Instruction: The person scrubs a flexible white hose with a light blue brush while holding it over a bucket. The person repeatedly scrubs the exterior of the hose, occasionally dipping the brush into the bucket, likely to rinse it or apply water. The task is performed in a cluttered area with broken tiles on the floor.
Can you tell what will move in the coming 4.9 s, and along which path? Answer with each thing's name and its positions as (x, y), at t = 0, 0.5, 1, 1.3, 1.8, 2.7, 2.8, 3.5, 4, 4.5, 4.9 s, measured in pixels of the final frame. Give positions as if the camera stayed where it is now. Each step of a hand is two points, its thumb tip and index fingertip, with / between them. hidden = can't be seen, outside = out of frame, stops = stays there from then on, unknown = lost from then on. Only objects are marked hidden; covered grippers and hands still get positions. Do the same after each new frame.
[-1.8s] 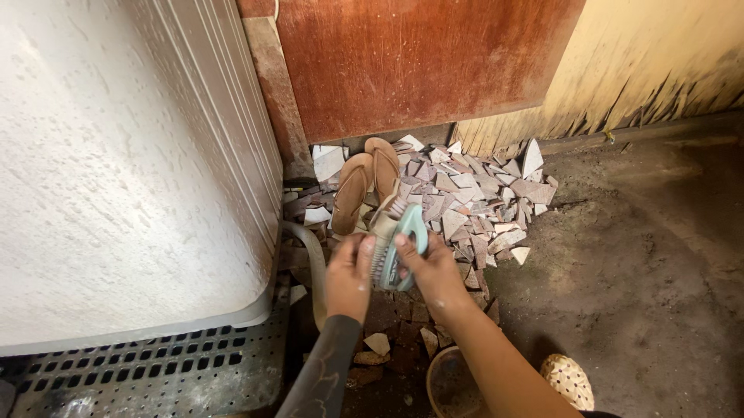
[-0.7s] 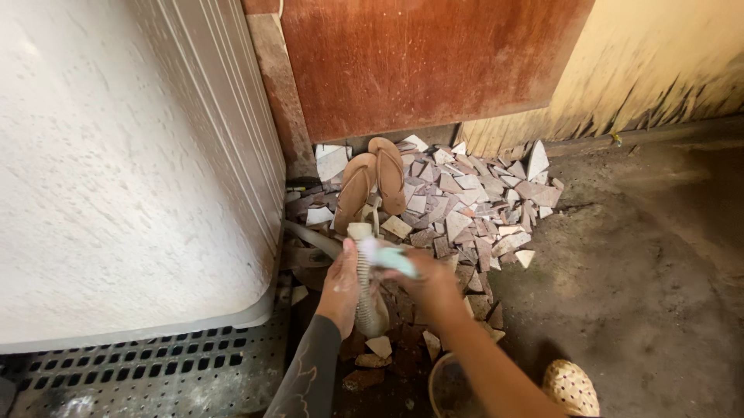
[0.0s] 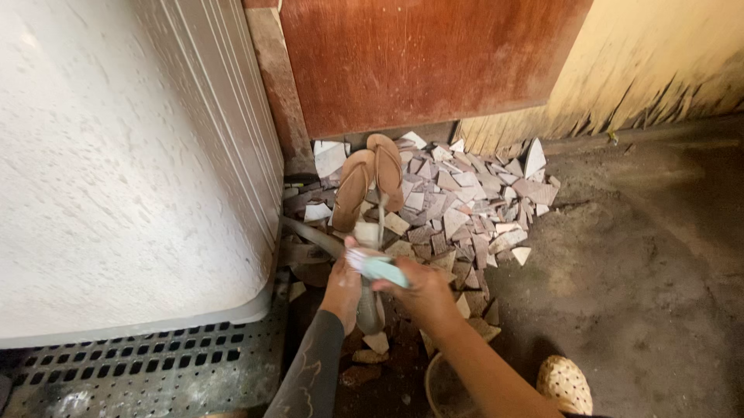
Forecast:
light blue scrub brush: (379, 269) (428, 251) (395, 252) (415, 255) (408, 257) (430, 290) (433, 284) (432, 249) (418, 248) (425, 248) (426, 256)
white corrugated flexible hose: (370, 313) (374, 315) (350, 290) (343, 300) (339, 300) (355, 285) (359, 281) (357, 291) (354, 285) (360, 285) (364, 285)
left hand: (355, 247)/(379, 255) (359, 249)/(372, 253) (394, 268)/(380, 259) (397, 284)/(387, 274) (399, 284)/(392, 267) (417, 278)/(412, 244) (421, 276)/(413, 240) (428, 299)/(421, 259) (428, 297)/(411, 278) (431, 297)/(419, 283) (428, 314)/(422, 294)
right hand: (373, 267)/(374, 271) (418, 261)/(418, 256) (391, 261)/(397, 254) (409, 259)/(417, 253) (401, 264)/(415, 261) (442, 231)/(419, 252) (431, 238)/(418, 250) (438, 275)/(435, 274) (422, 265)/(425, 273) (423, 268)/(432, 268) (419, 279)/(429, 275)

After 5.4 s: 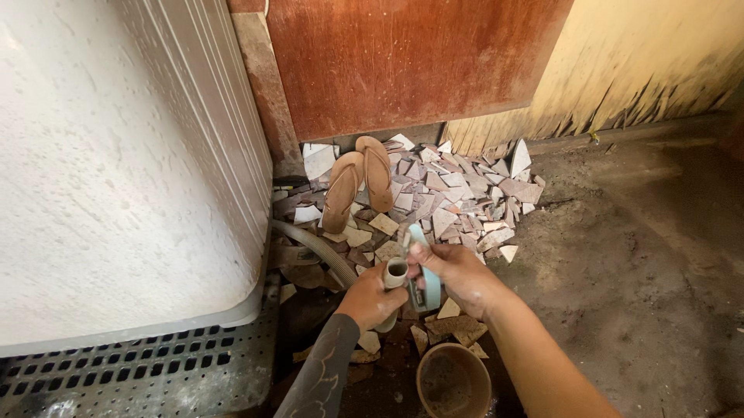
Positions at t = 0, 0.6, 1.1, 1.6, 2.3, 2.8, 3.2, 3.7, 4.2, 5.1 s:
light blue scrub brush: (424, 269) (416, 257) (422, 233) (398, 287) (377, 297) (411, 279) (403, 270) (391, 279) (411, 260) (378, 269)
white corrugated flexible hose: (348, 279) (349, 275) (350, 274) (352, 258) (360, 238) (371, 244) (380, 241) (367, 239) (348, 237) (365, 234)
left hand: (407, 293)/(410, 275) (413, 304)/(411, 284) (390, 285)/(379, 277) (364, 269)/(374, 267) (342, 261)/(375, 281) (354, 264)/(376, 270) (369, 276)/(370, 275) (354, 261)/(376, 269) (349, 256)/(367, 269) (355, 263)/(382, 274)
right hand: (415, 251)/(409, 262) (403, 265)/(412, 263) (421, 263)/(419, 242) (411, 333)/(395, 289) (370, 305)/(370, 303) (402, 284)/(402, 274) (400, 276)/(405, 263) (386, 278)/(392, 282) (407, 249)/(412, 263) (373, 286)/(394, 285)

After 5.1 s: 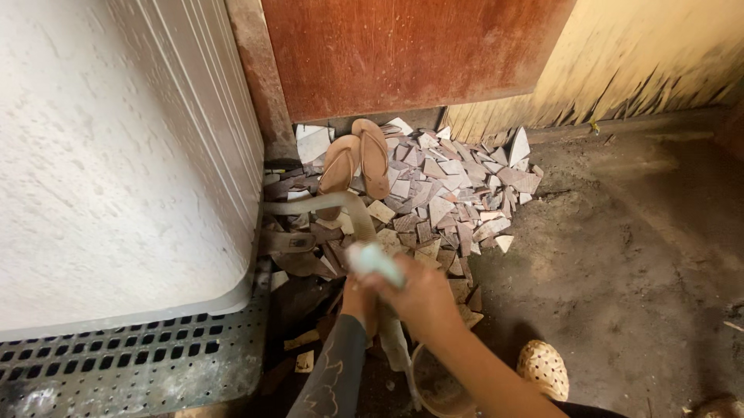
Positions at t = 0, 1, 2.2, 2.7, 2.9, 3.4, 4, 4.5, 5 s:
light blue scrub brush: (377, 264) (377, 272) (393, 284) (413, 283) (423, 264) (382, 258) (418, 258) (404, 257) (392, 275)
white corrugated flexible hose: (363, 226) (359, 236) (350, 242) (366, 244) (370, 250) (356, 238) (359, 245) (340, 246) (349, 245)
left hand: (352, 257)/(379, 268) (355, 270)/(365, 268) (338, 249)/(359, 254) (341, 244)/(387, 256) (351, 249)/(400, 266) (362, 263)/(393, 282) (346, 255)/(376, 276) (310, 242)/(349, 251) (327, 243)/(373, 255)
right hand: (371, 282)/(393, 281) (372, 280)/(381, 260) (370, 323)/(403, 292) (403, 302)/(402, 312) (412, 275)/(422, 282) (376, 277)/(395, 266) (399, 270)/(420, 251) (389, 266)/(409, 279) (362, 315)/(390, 280)

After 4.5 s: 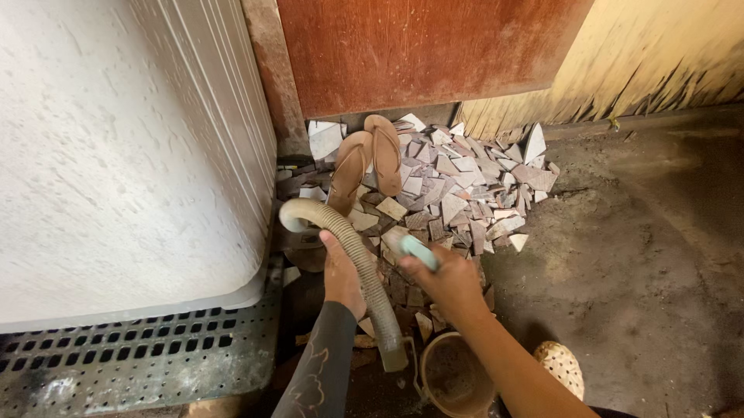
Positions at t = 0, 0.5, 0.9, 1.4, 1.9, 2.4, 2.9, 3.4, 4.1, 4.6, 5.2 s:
light blue scrub brush: (415, 250) (403, 267) (422, 258) (387, 273) (405, 271) (421, 262) (435, 260) (411, 280) (414, 278) (393, 286) (402, 257)
white corrugated flexible hose: (350, 238) (360, 236) (359, 233) (356, 230) (361, 231) (356, 229) (359, 231) (362, 226) (356, 222) (340, 229) (373, 234)
left hand: (320, 233)/(359, 243) (337, 234)/(383, 247) (337, 239)/(374, 249) (340, 238)/(372, 246) (347, 239)/(366, 240) (333, 233)/(356, 234) (335, 234)/(371, 235) (349, 230)/(374, 236) (349, 238)/(364, 249) (308, 230)/(354, 239) (358, 244)/(381, 266)
right hand: (400, 259)/(420, 271) (373, 307)/(400, 272) (407, 264)/(418, 255) (381, 283)/(398, 272) (395, 271)/(407, 271) (412, 264)/(423, 271) (428, 272)/(450, 287) (396, 294)/(399, 291) (393, 282)/(410, 281) (374, 310)/(382, 308) (391, 264)/(395, 253)

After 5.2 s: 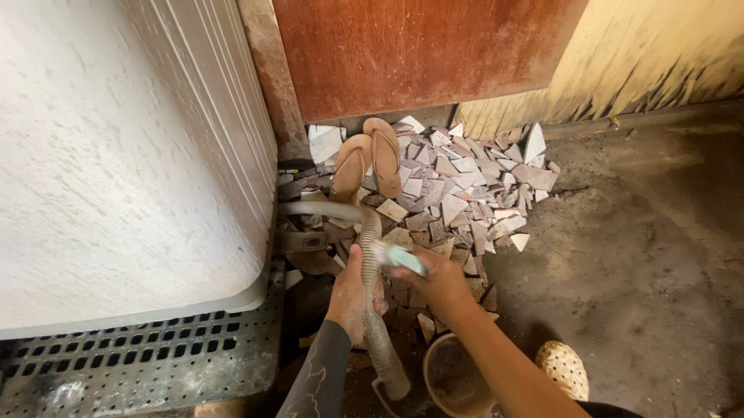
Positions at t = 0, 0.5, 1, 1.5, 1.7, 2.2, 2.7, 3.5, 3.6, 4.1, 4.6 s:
light blue scrub brush: (399, 258) (400, 246) (401, 256) (418, 272) (421, 274) (409, 287) (406, 278) (389, 266) (407, 252) (380, 244) (382, 263)
white corrugated flexible hose: (370, 236) (364, 235) (344, 224) (365, 236) (368, 242) (327, 234) (332, 225) (342, 233) stops
left hand: (355, 246)/(379, 267) (346, 248)/(368, 270) (332, 233)/(356, 247) (346, 238)/(381, 240) (348, 232)/(385, 237) (341, 215)/(331, 230) (335, 233)/(372, 248) (358, 262)/(377, 267) (350, 261)/(367, 272) (368, 262)/(392, 279) (359, 257)/(365, 254)
right hand: (388, 265)/(392, 254) (392, 257)/(404, 255) (381, 286)/(406, 274) (401, 292)/(401, 284) (415, 293)/(405, 287) (388, 334)/(414, 295) (405, 284)/(396, 293) (385, 273)/(389, 266) (399, 259)/(406, 249) (382, 256)/(388, 242) (389, 267)/(390, 255)

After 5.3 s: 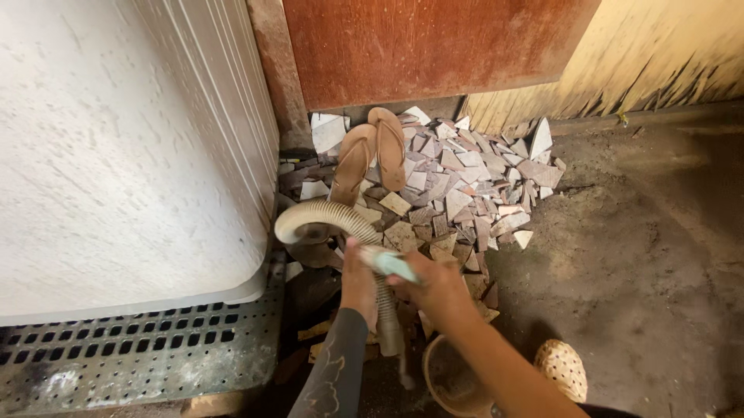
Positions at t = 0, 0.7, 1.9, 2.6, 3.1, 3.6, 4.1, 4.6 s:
light blue scrub brush: (389, 264) (391, 286) (396, 268) (373, 292) (412, 265) (413, 250) (396, 280) (397, 286)
white corrugated flexible hose: (339, 215) (328, 216) (329, 214) (325, 216) (329, 225) (323, 223) (320, 223) (346, 234)
left hand: (347, 243)/(352, 242) (330, 237)/(351, 235) (339, 239)/(387, 248) (368, 248)/(370, 240) (355, 239)/(369, 240) (352, 237)/(364, 236) (323, 236)/(367, 245) (367, 247)/(378, 257)
right hand: (393, 269)/(397, 266) (391, 296)/(401, 290) (389, 277)/(392, 279) (361, 306)/(376, 300) (412, 263)/(413, 267) (399, 276)/(420, 270) (375, 316)/(399, 302) (393, 288)/(404, 289)

